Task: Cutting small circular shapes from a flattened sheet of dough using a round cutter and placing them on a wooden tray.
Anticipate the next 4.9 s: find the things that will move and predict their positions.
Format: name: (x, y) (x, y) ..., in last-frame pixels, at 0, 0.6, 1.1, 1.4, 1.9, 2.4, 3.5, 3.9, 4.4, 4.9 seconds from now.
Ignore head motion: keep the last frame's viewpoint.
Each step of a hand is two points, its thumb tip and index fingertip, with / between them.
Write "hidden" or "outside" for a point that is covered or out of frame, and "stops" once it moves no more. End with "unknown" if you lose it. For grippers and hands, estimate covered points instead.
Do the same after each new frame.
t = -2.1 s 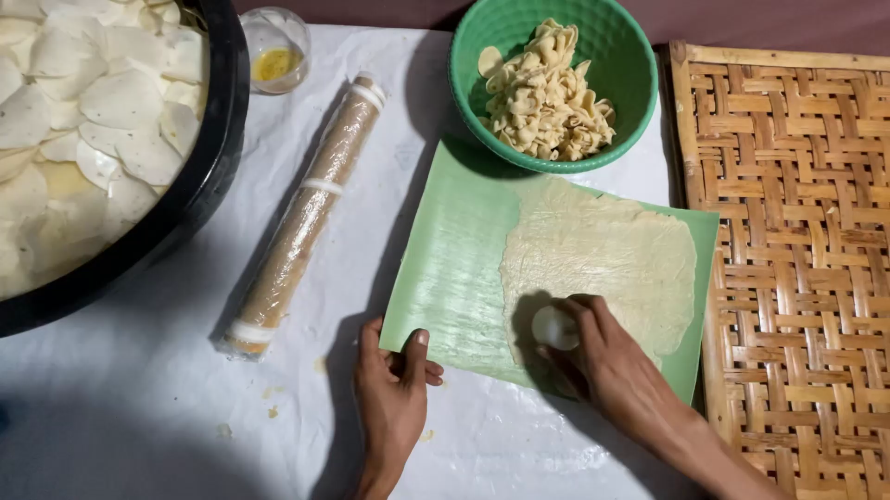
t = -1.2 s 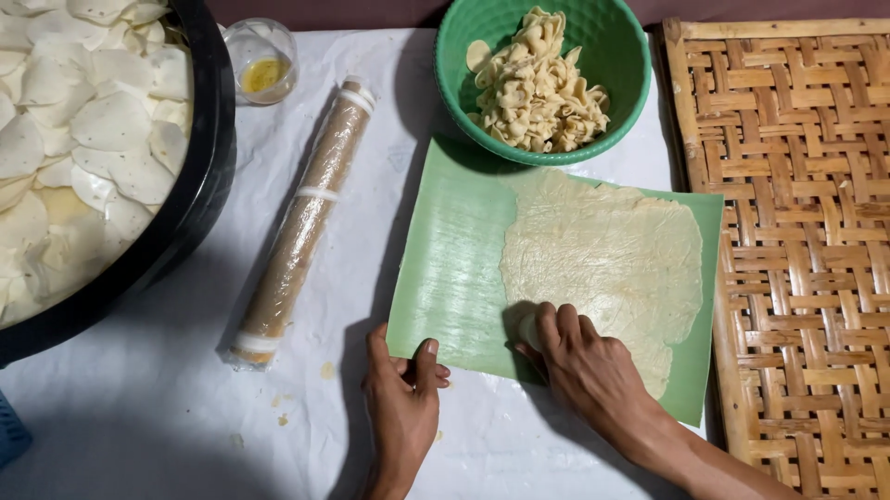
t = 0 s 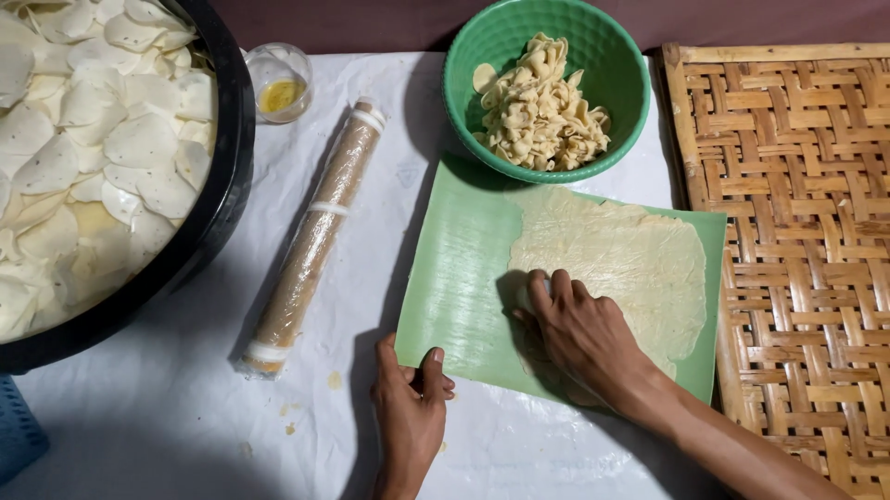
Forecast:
small white round cutter: (528, 296) (568, 266) (531, 271) (526, 274) (539, 264) (535, 239) (612, 248) (577, 241) (573, 239) (586, 242)
green plastic mat with dough sheet: (560, 287) (556, 302) (559, 316) stops
left hand: (439, 358)/(415, 339) (432, 380)/(413, 383) (443, 287)/(400, 248) (449, 205)/(429, 178) (450, 200)/(431, 181) stops
right hand: (522, 310)/(546, 274) (562, 281)/(586, 249) (517, 287)/(549, 263) (533, 286)/(540, 255) (543, 276)/(552, 262) (536, 251)/(550, 232) (613, 269)/(627, 242) (591, 254)/(593, 230) (574, 251)/(589, 231) (578, 257)/(598, 231)

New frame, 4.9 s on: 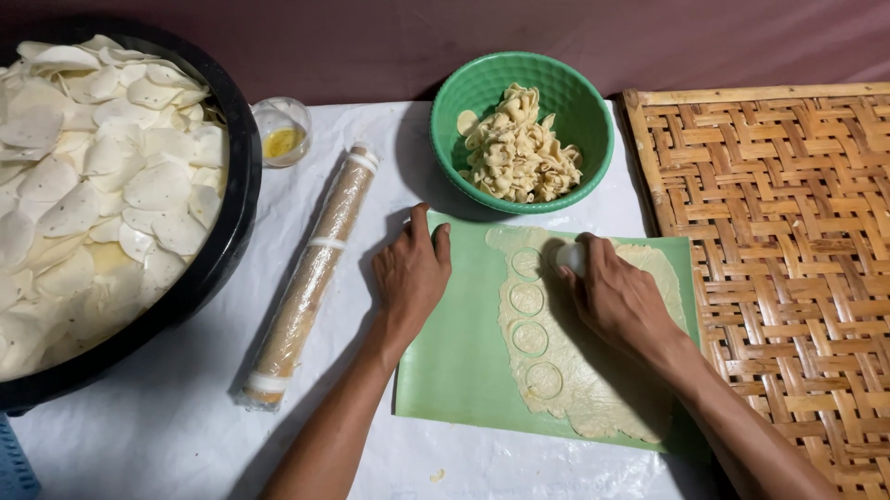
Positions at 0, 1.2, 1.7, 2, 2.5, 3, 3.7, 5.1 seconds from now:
small white round cutter: (570, 258) (557, 291) (565, 326) (558, 323) (560, 323) (570, 360) (596, 380) (624, 405)
right hand: (564, 272)/(580, 248) (559, 309)/(569, 279) (555, 344)/(577, 306) (553, 334)/(579, 304) (552, 339)/(579, 310) (564, 375)/(589, 340) (585, 396)/(608, 358) (626, 420)/(642, 384)

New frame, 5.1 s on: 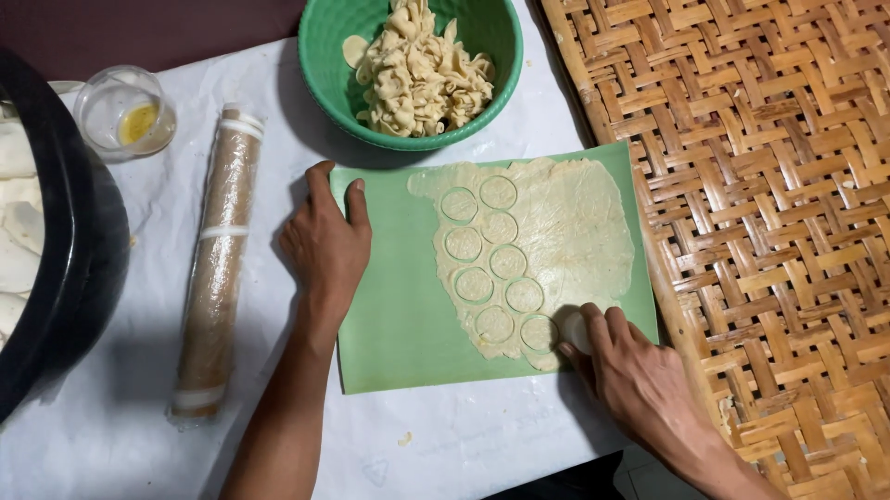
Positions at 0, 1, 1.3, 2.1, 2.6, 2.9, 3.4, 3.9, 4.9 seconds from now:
small white round cutter: (576, 329) (588, 292) (528, 284) (513, 288) (510, 253) (501, 251) (501, 256) (509, 226) (494, 216)
green plastic mat with dough sheet: (489, 267) (489, 267) (423, 276) (427, 271) (432, 278) (428, 277) (435, 283) stops
left hand: (355, 187)/(327, 171) (299, 194)/(236, 179) (322, 301)/(306, 300) (324, 285)/(297, 299) (330, 283)/(301, 294) (333, 283)/(301, 294) (327, 288)/(301, 300) stops
right hand: (579, 344)/(592, 305) (580, 304)/(606, 274) (530, 309)/(536, 260) (504, 304)/(526, 262) (537, 279)/(527, 251) (517, 264)/(512, 236) (502, 269)/(518, 234) (497, 244)/(519, 210) (503, 226)/(508, 185)

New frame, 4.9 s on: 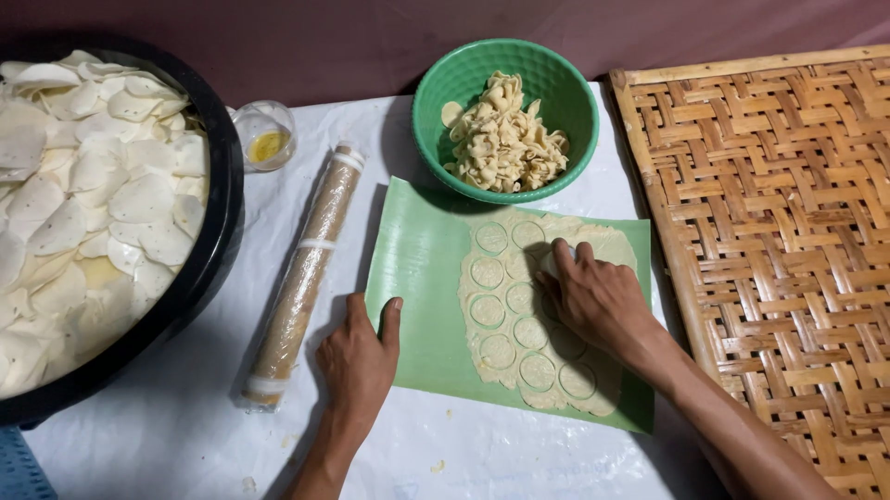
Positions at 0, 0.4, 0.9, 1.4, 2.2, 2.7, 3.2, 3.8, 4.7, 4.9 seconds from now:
small white round cutter: (551, 262) (577, 228) (562, 229) (558, 230) (625, 303) (586, 327) (578, 330) (578, 296) (566, 301) (570, 284)
green plastic mat with dough sheet: (512, 304) (516, 302) (517, 304) (516, 305) (493, 307) (478, 297) stops
left hand: (394, 305)/(371, 312) (395, 304)/(369, 312) (397, 304)/(372, 313) (396, 305)/(373, 313) (409, 375)/(414, 373) (400, 363)/(410, 363) stops
right hand: (559, 272)/(567, 237) (590, 235)/(589, 209) (568, 234)/(582, 216) (563, 236)/(577, 204) (619, 312)/(643, 285) (595, 344)/(598, 308) (575, 345)/(591, 317) (597, 308)/(602, 289) (558, 308)/(583, 287) (565, 295)/(583, 269)

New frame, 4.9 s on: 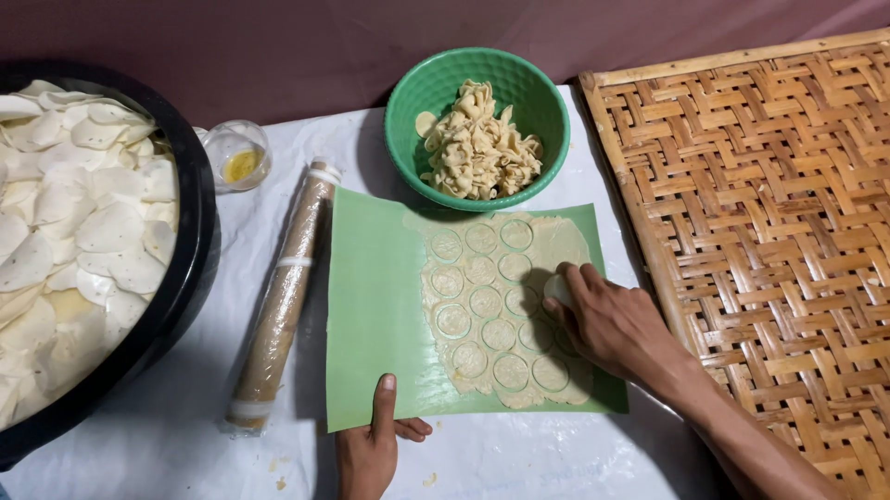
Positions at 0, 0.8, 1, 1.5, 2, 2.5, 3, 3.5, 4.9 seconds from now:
small white round cutter: (558, 289) (543, 261) (546, 265) (554, 229) (546, 233) (573, 211) (588, 210) (610, 209) hidden
green plastic mat with dough sheet: (470, 310) (472, 308) (474, 310) (476, 311) (472, 309) (467, 319) (433, 335) (476, 304) (519, 285)
small dough circle: (445, 246) (445, 246) (445, 246) (445, 246) (445, 246) (445, 246) (445, 246) (445, 246) (610, 125)
left hand: (389, 383)/(398, 382) (392, 381)/(403, 384) (392, 384)/(403, 384) (393, 382)/(406, 386) (392, 383)/(403, 387) (383, 390)/(393, 382) (352, 424)/(345, 388) (373, 384)/(367, 340) (424, 314)/(424, 305)
right hand: (553, 300)/(570, 272) (543, 266)/(559, 247) (539, 272)/(563, 254) (563, 237)/(569, 214) (549, 239)/(562, 218) (567, 218)/(586, 205) (555, 217)/(561, 176) (584, 274)/(578, 229) (614, 119)/(615, 115)

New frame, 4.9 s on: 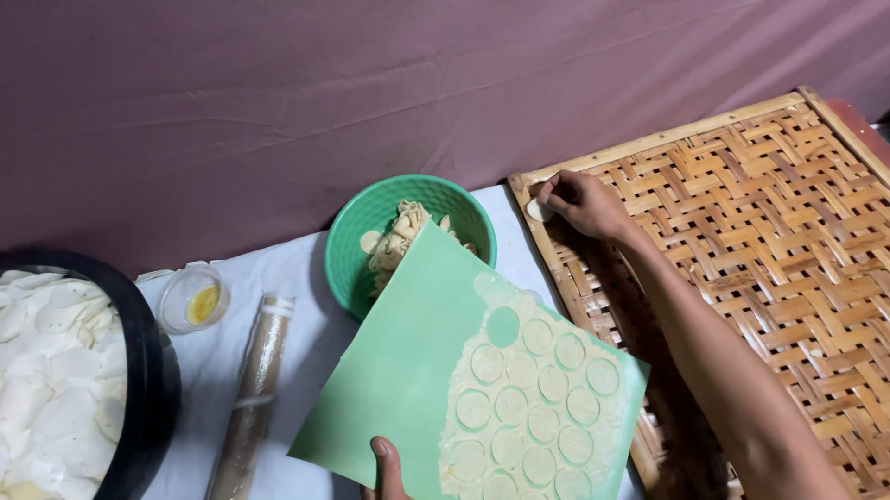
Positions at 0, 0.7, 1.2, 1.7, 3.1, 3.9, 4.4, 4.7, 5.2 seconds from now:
green plastic mat with dough sheet: (473, 382) (460, 366) (459, 375) (463, 375) (474, 375) (470, 374) (461, 373) stops
small dough circle: (538, 210) (540, 187) (539, 198) stops
small dough circle: (538, 336) (538, 336) (538, 336) (523, 327) (551, 244) (555, 187) stops
small dough circle: (570, 351) (570, 351) (570, 351) (570, 351) (570, 351) (570, 351) (570, 351) (570, 351) (556, 333)
right hand: (543, 201)/(545, 196) (553, 205)/(551, 174) (525, 321)/(517, 308) (529, 319)/(519, 302) (565, 234)/(560, 226) (562, 185)/(561, 169) (577, 254)/(564, 249) (555, 327)/(548, 313) (557, 322)/(558, 314)

